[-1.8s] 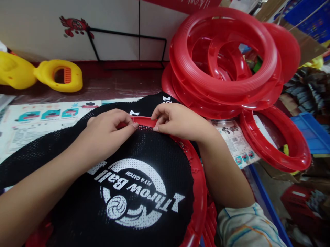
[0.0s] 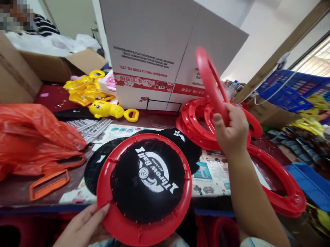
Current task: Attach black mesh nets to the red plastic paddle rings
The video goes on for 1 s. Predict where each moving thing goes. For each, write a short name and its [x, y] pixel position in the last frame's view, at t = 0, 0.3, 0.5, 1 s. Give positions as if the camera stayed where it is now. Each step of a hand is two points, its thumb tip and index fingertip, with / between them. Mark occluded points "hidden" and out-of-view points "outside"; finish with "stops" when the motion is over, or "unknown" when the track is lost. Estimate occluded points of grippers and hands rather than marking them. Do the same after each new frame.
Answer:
red plastic ring: [213, 87] [205, 93] [190, 109] [154, 138]
right hand: [215, 115]/[218, 105] [252, 150]/[222, 139] [241, 162]/[214, 146] [151, 229]/[163, 181]

